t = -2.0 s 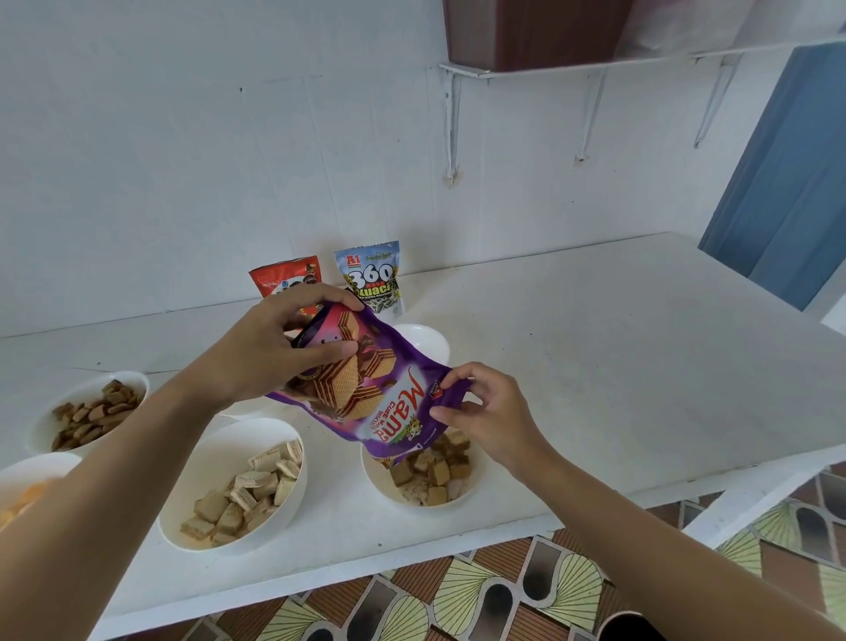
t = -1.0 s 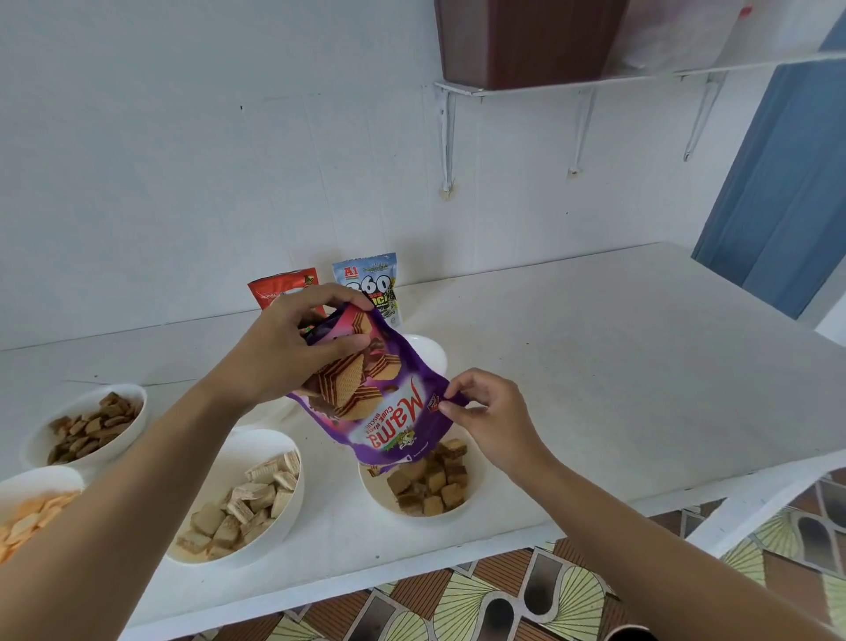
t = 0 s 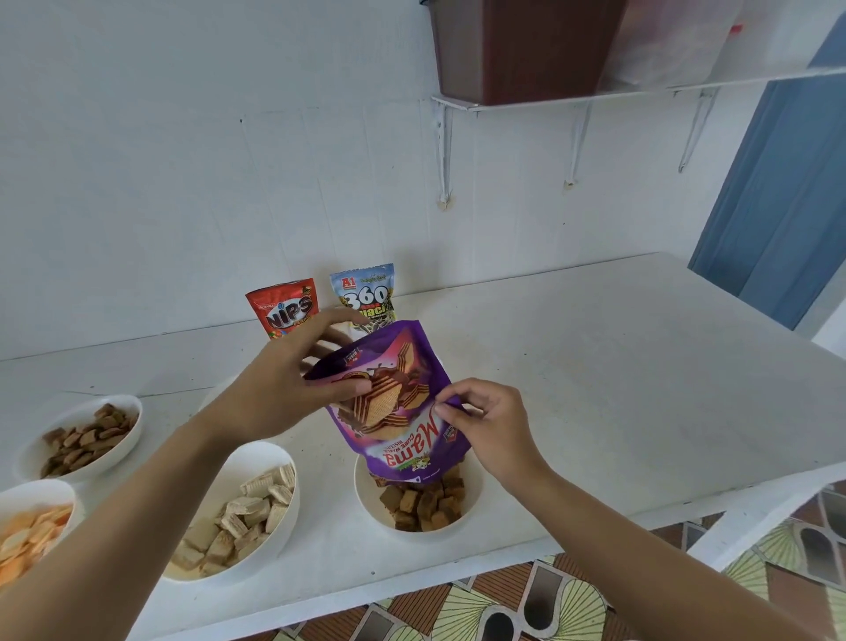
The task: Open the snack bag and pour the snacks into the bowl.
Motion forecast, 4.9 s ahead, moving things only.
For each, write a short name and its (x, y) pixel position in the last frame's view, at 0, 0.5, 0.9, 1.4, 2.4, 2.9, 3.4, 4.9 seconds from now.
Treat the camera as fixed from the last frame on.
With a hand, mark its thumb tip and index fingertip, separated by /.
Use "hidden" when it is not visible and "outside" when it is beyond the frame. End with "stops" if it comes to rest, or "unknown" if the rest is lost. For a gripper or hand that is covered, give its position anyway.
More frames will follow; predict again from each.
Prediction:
purple Mama wafer bag: (394, 403) (403, 406) (396, 398) (398, 397) (405, 387) (408, 379) (408, 377) (394, 406)
left hand: (361, 379)/(364, 321) (362, 387)/(359, 353) (353, 366)/(352, 328) (362, 345)/(362, 344) (377, 332)/(382, 324) (386, 362)/(352, 301) (372, 402)/(348, 352) (366, 369)/(394, 354)
right hand: (435, 405)/(440, 393) (429, 406)/(433, 394) (433, 397)/(441, 381) (413, 413)/(434, 375) (434, 389)/(455, 356) (441, 363)/(464, 342) (443, 359)/(466, 339) (426, 363)/(441, 347)

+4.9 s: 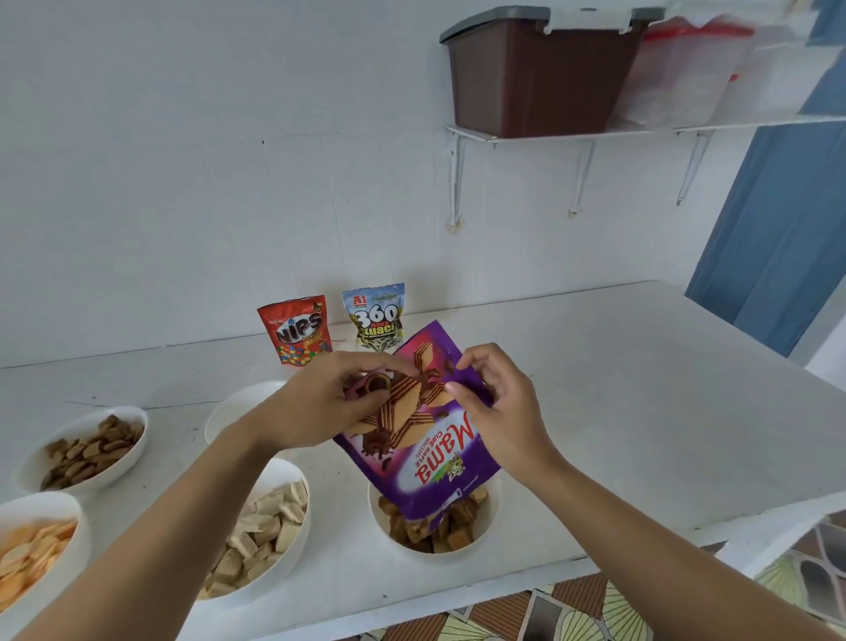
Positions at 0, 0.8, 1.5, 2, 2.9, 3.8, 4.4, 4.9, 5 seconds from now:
purple Mama wafer bag: (416, 423) (405, 400) (410, 393) (395, 397) (383, 403) (393, 397) (498, 403) (815, 518) outside
left hand: (389, 386)/(417, 372) (380, 382)/(394, 342) (360, 387)/(361, 354) (355, 405)/(350, 365) (348, 406)/(340, 365) (385, 345)/(371, 303) (475, 364)/(483, 358) (724, 450)/(742, 445) (771, 488)/(793, 481)
right hand: (448, 382)/(463, 366) (459, 408)/(470, 390) (451, 412)/(463, 377) (452, 416)/(461, 396) (437, 419)/(454, 392) (436, 359)/(431, 344) (527, 378)/(526, 365) (781, 473)/(792, 454) (836, 506)/(845, 492)

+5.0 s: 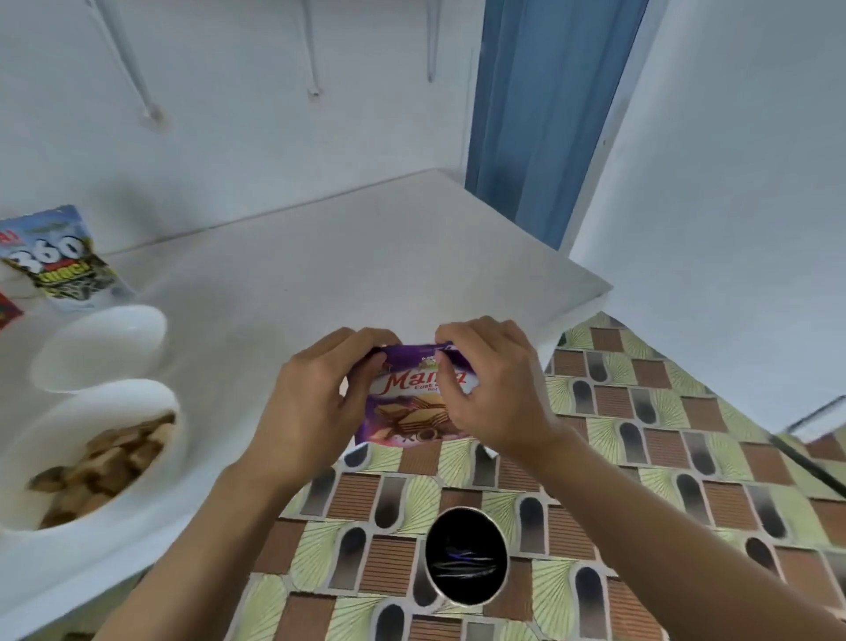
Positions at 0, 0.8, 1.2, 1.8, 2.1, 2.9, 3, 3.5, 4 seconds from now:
purple Mama wafer bag: (415, 394) (494, 500) (473, 533) (472, 517) (472, 529) (506, 564) (506, 564) hidden hidden
left hand: (374, 355)/(393, 344) (461, 506)/(477, 506) (448, 531)/(456, 522) (448, 514)/(458, 503) (453, 537)/(463, 529) (396, 423)/(398, 414) (325, 419)/(328, 408) outside outside
right hand: (439, 355)/(442, 341) (508, 491)/(506, 492) (485, 522)/(481, 520) (485, 503)/(482, 502) (488, 529)/(484, 525) (428, 415)/(421, 406) (369, 408)/(364, 396) outside outside

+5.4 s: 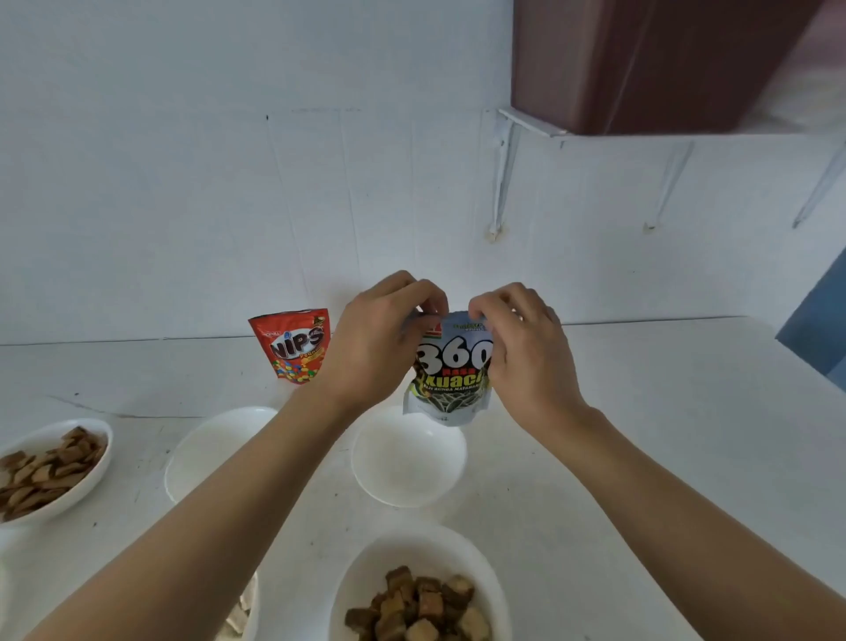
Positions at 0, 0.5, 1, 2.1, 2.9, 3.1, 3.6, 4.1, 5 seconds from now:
blue 360 Kuaci sunflower seed bag: (451, 369) (592, 481) (603, 517) (612, 534) (621, 511) (627, 510) (616, 499) (589, 497) (490, 400)
left hand: (426, 313)/(439, 309) (573, 430)/(596, 426) (604, 474)/(614, 472) (599, 486)/(629, 478) (620, 501)/(599, 468) (642, 517)/(631, 499) (613, 480)/(598, 460) (611, 534)/(593, 511) (470, 453)/(448, 416)
right hand: (506, 339)/(479, 315) (639, 432)/(609, 416) (629, 474)/(631, 469) (628, 478)/(624, 473) (660, 490)/(647, 476) (663, 500)/(645, 488) (650, 480)/(636, 476) (602, 494)/(608, 476) (521, 334)/(538, 350)

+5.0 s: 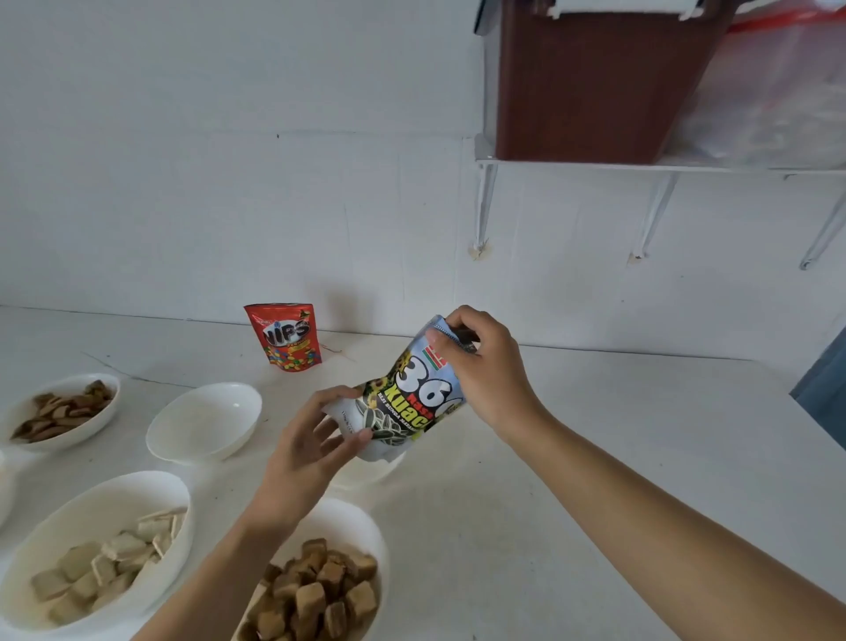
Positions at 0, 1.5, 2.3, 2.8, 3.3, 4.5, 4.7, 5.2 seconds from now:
blue 360 Kuaci sunflower seed bag: (407, 393) (281, 392) (280, 387) (284, 380) (282, 370) (294, 360) (295, 357) (300, 355)
left hand: (372, 434)/(360, 399) (242, 386)/(247, 358) (245, 371)/(246, 342) (252, 364)/(257, 338) (252, 344)/(251, 322) (271, 334)/(278, 308) (272, 326)/(283, 304) (274, 325)/(287, 300)
right hand: (432, 332)/(445, 349) (343, 381)/(345, 389) (345, 389)/(353, 395) (350, 387)/(358, 375) (338, 388)/(341, 375) (343, 395)/(357, 389) (342, 397)/(358, 389) (348, 391)/(363, 388)

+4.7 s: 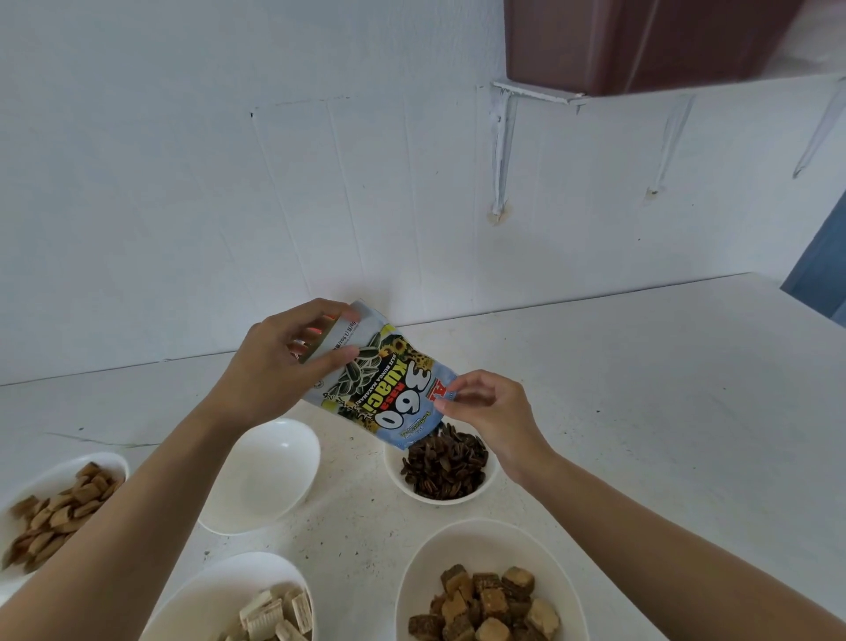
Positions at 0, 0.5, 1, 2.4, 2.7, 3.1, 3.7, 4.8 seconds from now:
blue 360 Kuaci sunflower seed bag: (378, 377) (383, 373) (410, 368) (414, 376) (408, 368) (410, 362) (421, 342) (432, 351)
left hand: (354, 347)/(356, 318) (358, 345)/(359, 312) (400, 352)/(404, 312) (374, 378)/(374, 358) (378, 343)/(368, 318) (375, 340)/(381, 324) (386, 379)/(354, 345) (411, 409)/(412, 377)
right hand: (435, 406)/(447, 394) (439, 398)/(453, 391) (456, 396)/(466, 393) (467, 400)/(478, 394) (456, 399)/(467, 397) (456, 389)/(467, 390) (455, 388)/(474, 384) (445, 395)/(444, 386)

